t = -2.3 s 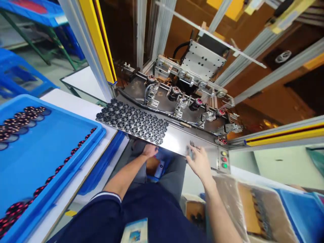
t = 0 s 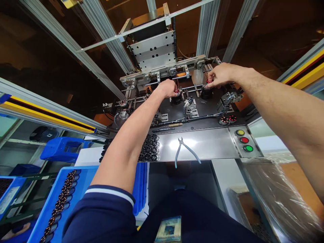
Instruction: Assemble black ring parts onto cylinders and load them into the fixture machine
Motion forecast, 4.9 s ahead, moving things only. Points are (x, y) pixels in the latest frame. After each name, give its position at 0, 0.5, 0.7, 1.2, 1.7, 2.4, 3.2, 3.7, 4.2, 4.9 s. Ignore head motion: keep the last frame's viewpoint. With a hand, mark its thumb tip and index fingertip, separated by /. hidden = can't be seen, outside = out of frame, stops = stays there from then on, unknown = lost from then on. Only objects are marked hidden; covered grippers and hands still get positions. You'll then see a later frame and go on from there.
red wire-wound stator: (209, 82) (212, 121) (223, 133) (230, 128) stops
red wire-wound stator: (177, 91) (178, 89) (176, 79) (220, 128) stops
copper wire-wound stator: (149, 98) (149, 98) (149, 98) (149, 98) (149, 98) (152, 99) (156, 96) (234, 139) (234, 136) (232, 137)
copper wire-wound stator: (122, 103) (122, 103) (122, 103) (122, 103) (122, 103) (123, 102) (127, 104) (119, 102) (196, 130) (223, 137)
left hand: (176, 96)/(175, 93) (177, 92)/(176, 91) (178, 83)/(178, 82) (219, 135)/(215, 132) (216, 139)/(212, 131) (129, 108)/(123, 103) (127, 107)/(127, 104) (123, 106)/(121, 103) (196, 130)/(194, 128) (210, 152)/(206, 143)
right hand: (205, 82)/(219, 84) (211, 125)/(217, 124) (221, 135)/(225, 136) (226, 134)/(229, 128) (206, 113)/(206, 110) (151, 103)/(153, 98) (147, 103)/(159, 96) (227, 142)/(235, 144) (230, 143)/(234, 136) (225, 195)/(224, 189)

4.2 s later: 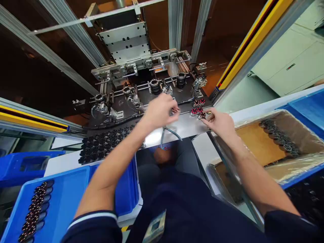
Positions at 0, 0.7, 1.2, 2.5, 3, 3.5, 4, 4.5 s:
copper wire-wound stator: (173, 111) (196, 118) stops
silver cylinder with black end rings: hidden hidden (134, 149) (140, 137) (151, 71) (155, 82) stops
silver cylinder with black end rings: hidden hidden (141, 148) (159, 132) (185, 61) (181, 74) (182, 75) (179, 78)
left hand: (174, 111)/(171, 110) (187, 129)/(183, 123) (136, 149)/(135, 147) (149, 147)/(142, 131) (155, 75)/(150, 70) (156, 78)/(151, 77) (156, 87)/(155, 78) (158, 95)/(157, 85)
right hand: (201, 120)/(203, 115) (200, 158)/(200, 155) (139, 151)/(140, 147) (157, 141)/(155, 127) (181, 58)/(183, 59) (178, 62)/(184, 71) (173, 59)/(179, 66) (171, 109)/(168, 102)

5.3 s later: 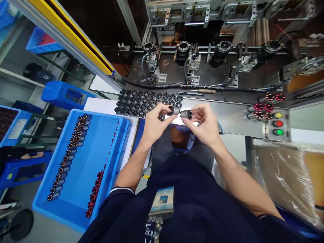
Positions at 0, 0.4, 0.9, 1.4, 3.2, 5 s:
silver cylinder with black end rings: (224, 47) (224, 47) (224, 47) hidden (216, 51) (210, 52)
silver cylinder with black end rings: (169, 111) (177, 114) (168, 79) (147, 28) (147, 50) (147, 50)
silver cylinder with black end rings: (186, 115) (200, 116) (194, 74) (185, 40) (181, 49) (181, 49)
left hand: (176, 115)/(171, 111) (185, 125)/(185, 107) (172, 84)/(171, 77) (154, 45)/(151, 17) (178, 102)/(180, 100) (170, 143)/(170, 145)
right hand: (180, 119)/(188, 112) (197, 124)/(200, 110) (189, 94)/(194, 54) (182, 42)/(191, 35) (212, 58)/(217, 50) unknown

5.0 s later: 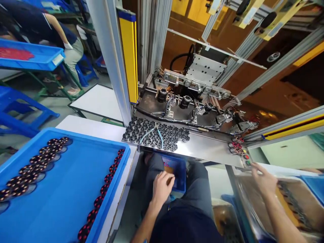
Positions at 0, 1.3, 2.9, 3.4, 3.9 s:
handful of bare metal cylinder cores: hidden hidden (294, 192) (322, 225) outside
left hand: (174, 178)/(172, 180) (241, 196)/(236, 190) (310, 202)/(301, 192) outside outside

